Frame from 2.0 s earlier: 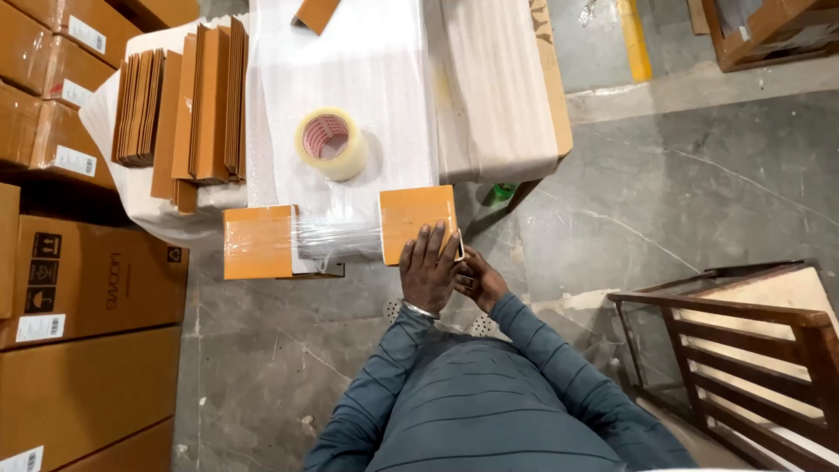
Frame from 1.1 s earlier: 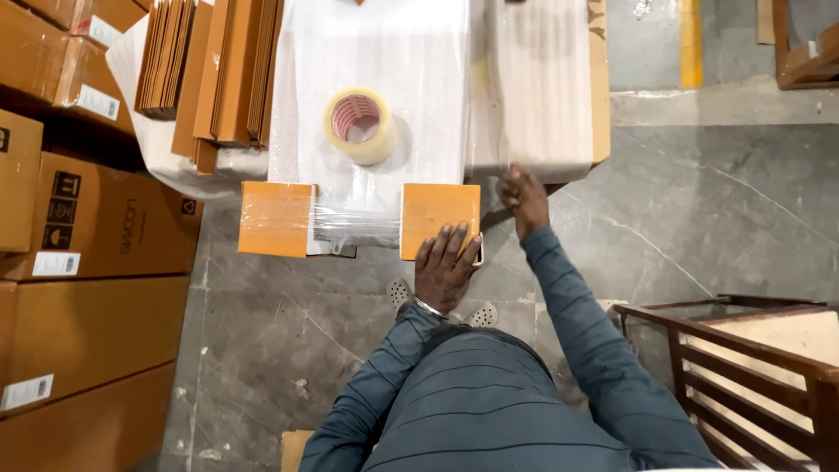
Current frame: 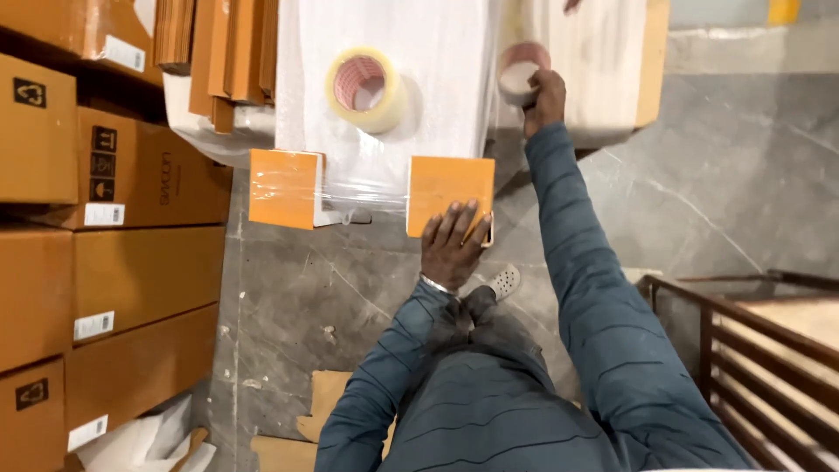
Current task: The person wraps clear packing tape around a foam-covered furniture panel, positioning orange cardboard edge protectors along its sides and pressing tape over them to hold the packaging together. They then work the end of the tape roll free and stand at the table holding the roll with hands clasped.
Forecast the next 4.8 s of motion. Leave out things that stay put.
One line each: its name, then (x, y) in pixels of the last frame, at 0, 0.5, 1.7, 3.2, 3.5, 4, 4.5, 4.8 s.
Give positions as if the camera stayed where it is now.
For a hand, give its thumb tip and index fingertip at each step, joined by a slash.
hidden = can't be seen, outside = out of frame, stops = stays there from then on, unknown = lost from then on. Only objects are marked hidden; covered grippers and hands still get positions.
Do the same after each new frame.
nearly empty tape roll: (523, 72) (512, 258) (469, 284) (494, 263) stops
right hand: (538, 72)/(540, 73) (524, 258)/(537, 247) (486, 281)/(484, 274) (512, 261)/(515, 252) stops

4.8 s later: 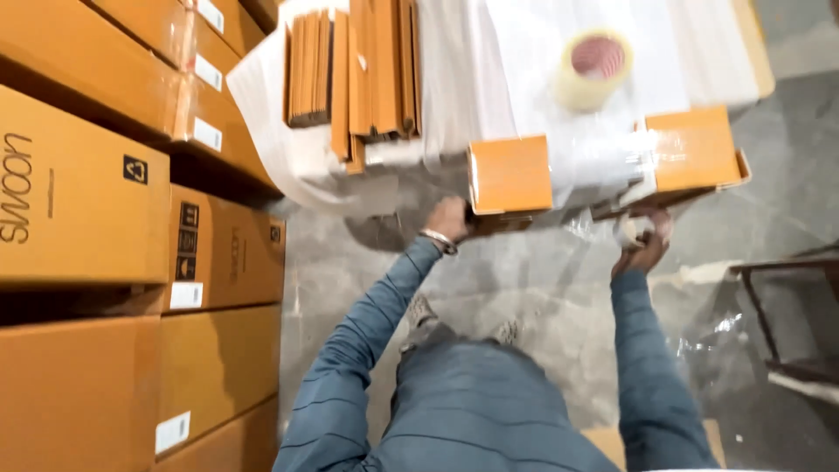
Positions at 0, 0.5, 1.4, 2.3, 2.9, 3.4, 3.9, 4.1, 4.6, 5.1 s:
nearly empty tape roll: (636, 231) (567, 229) (446, 225) (409, 20) outside outside outside hidden hidden hidden
small orange cardboard angle piece: (496, 223) (471, 186) hidden (469, 220) (476, 209) (475, 200) (473, 196) (478, 199) (476, 228) hidden
left hand: (477, 222)/(468, 214) (490, 225)/(479, 220) (456, 208)/(454, 214) (398, 8)/outside outside outside outside outside (445, 102)/(434, 97) (470, 150)/(452, 127)
right hand: (658, 225)/(655, 219) (484, 260)/(482, 250) (460, 219)/(456, 212) (460, 236)/(459, 228) (457, 218)/(465, 214) (465, 221)/(474, 218) (453, 207)/(461, 205) (461, 211)/(467, 209) (469, 247)/(468, 239) (636, 133)/(656, 107)

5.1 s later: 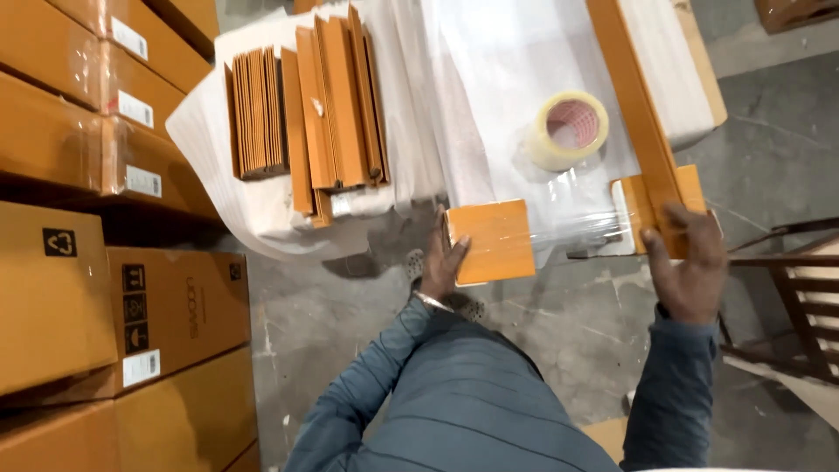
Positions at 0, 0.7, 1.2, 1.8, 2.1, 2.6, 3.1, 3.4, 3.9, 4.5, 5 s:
long orange edge protector: (632, 92) (628, 79) (662, 83) (470, 105) (432, 88) (446, 143) (454, 159) (448, 161) (453, 137) (453, 124) (474, 126)
long orange edge protector: hidden (612, 78) (612, 78) (612, 78) (612, 78) (612, 78) (612, 78) (612, 78) (612, 78) (647, 152) (635, 117)
left hand: (465, 240)/(441, 210) (461, 238)/(439, 209) (464, 236)/(439, 206) (466, 247)/(435, 211) (473, 302)/(449, 247) (470, 291)/(456, 270) (473, 298)/(452, 268) (472, 292)/(453, 259) (465, 293)/(448, 252) (531, 303)/(521, 278) (669, 230)/(626, 176)
right hand: (644, 238)/(662, 212) (687, 191)/(686, 182) (689, 208)/(738, 169) (522, 249)/(544, 204) (466, 237)/(489, 198) (463, 236)/(487, 199) (459, 232)/(484, 197) (447, 232)/(473, 196) (425, 234)/(452, 194) (680, 248)/(694, 223) (689, 252)/(697, 226)

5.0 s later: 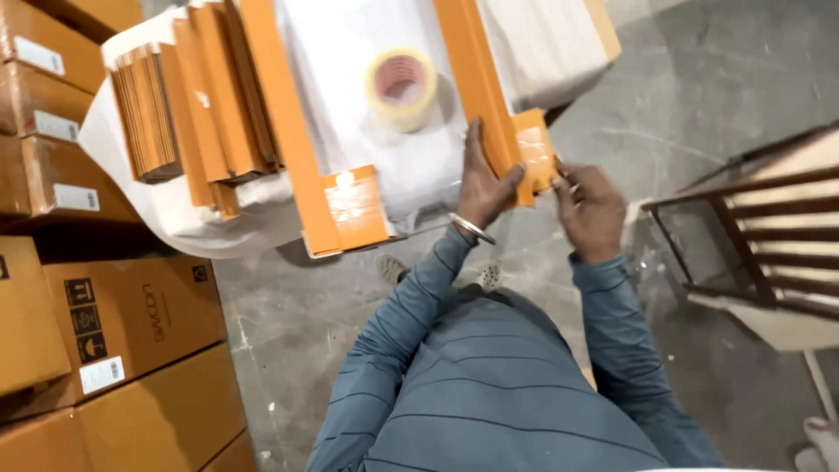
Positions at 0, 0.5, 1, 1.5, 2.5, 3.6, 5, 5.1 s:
long orange edge protector: (472, 59) (535, 76) (535, 58) (514, 23) (478, 5) stops
left hand: (520, 171)/(473, 120) (554, 148)/(512, 101) (557, 156)/(557, 110) (562, 152)/(553, 131) (561, 147)/(553, 125) (559, 146)/(551, 121) (219, 159)/(211, 160) (223, 157)/(213, 159)
right hand: (545, 190)/(553, 164) (535, 209)/(555, 164) (537, 205)/(562, 165) (553, 107)/(534, 96) (544, 112)/(533, 93) (566, 149)/(555, 143) (365, 168)/(370, 163) (366, 166)/(370, 161)

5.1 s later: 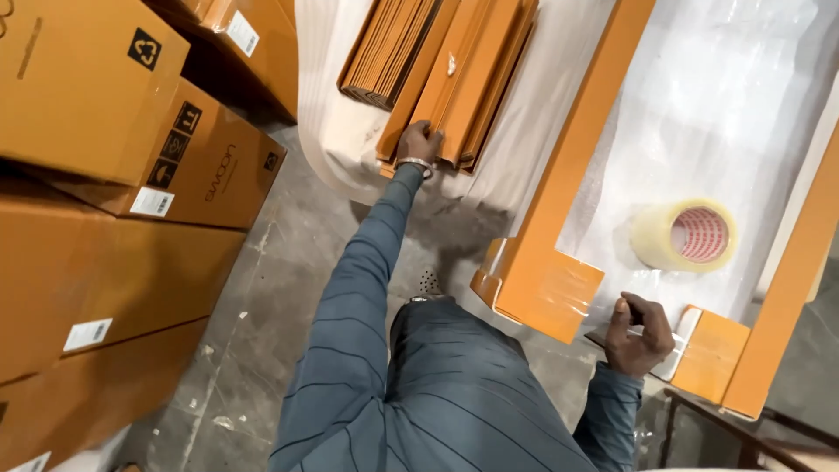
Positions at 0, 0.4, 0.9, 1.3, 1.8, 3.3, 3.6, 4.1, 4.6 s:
medium orange edge protector: (450, 68) (452, 71) (451, 68) (428, 53) (289, 125) (764, 33) (739, 8) (777, 103) (747, 336)
medium orange edge protector: hidden hidden hidden hidden hidden hidden (740, 32) (791, 169) (809, 176)
left hand: (440, 130)/(427, 122) (441, 132)/(434, 127) (436, 127)/(432, 121) (403, 117)/(400, 120) (310, 171)/(319, 167) (598, 288)/(587, 252) (595, 279)/(580, 247) (581, 254)/(551, 220) (556, 178)/(550, 177)
right hand: (620, 297)/(625, 295) (621, 295)/(623, 296) (619, 294)/(622, 293) (628, 297)/(628, 297) (638, 284)/(639, 285) (757, 147)/(816, 70) (770, 97)/(811, 23) (834, 218)/outside (775, 382)/(792, 329)

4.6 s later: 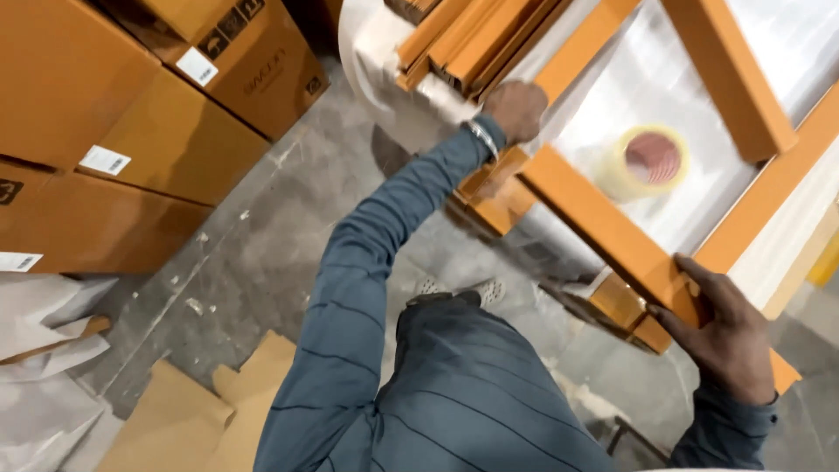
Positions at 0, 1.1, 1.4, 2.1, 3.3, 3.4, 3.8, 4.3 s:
long orange edge protector: (780, 177) (780, 177) (679, 251) (682, 261) (746, 210) stops
medium orange edge protector: (642, 262) (524, 255) (516, 255) (513, 250) (523, 257) (526, 254) (523, 256) (528, 260)
left hand: (531, 112)/(527, 113) (600, 255)/(616, 228) (647, 309)/(664, 268) (652, 275)/(670, 256) (431, 168)/(436, 150) (436, 167)/(444, 158) (431, 150)/(439, 165) (443, 169)/(450, 128)
right hand: (654, 310)/(682, 256) (582, 322)/(638, 343) (565, 331)/(622, 350) (572, 330)/(621, 343) (654, 346)/(640, 332) (655, 345)/(642, 331) (656, 342)/(631, 343) (636, 341)/(679, 318)

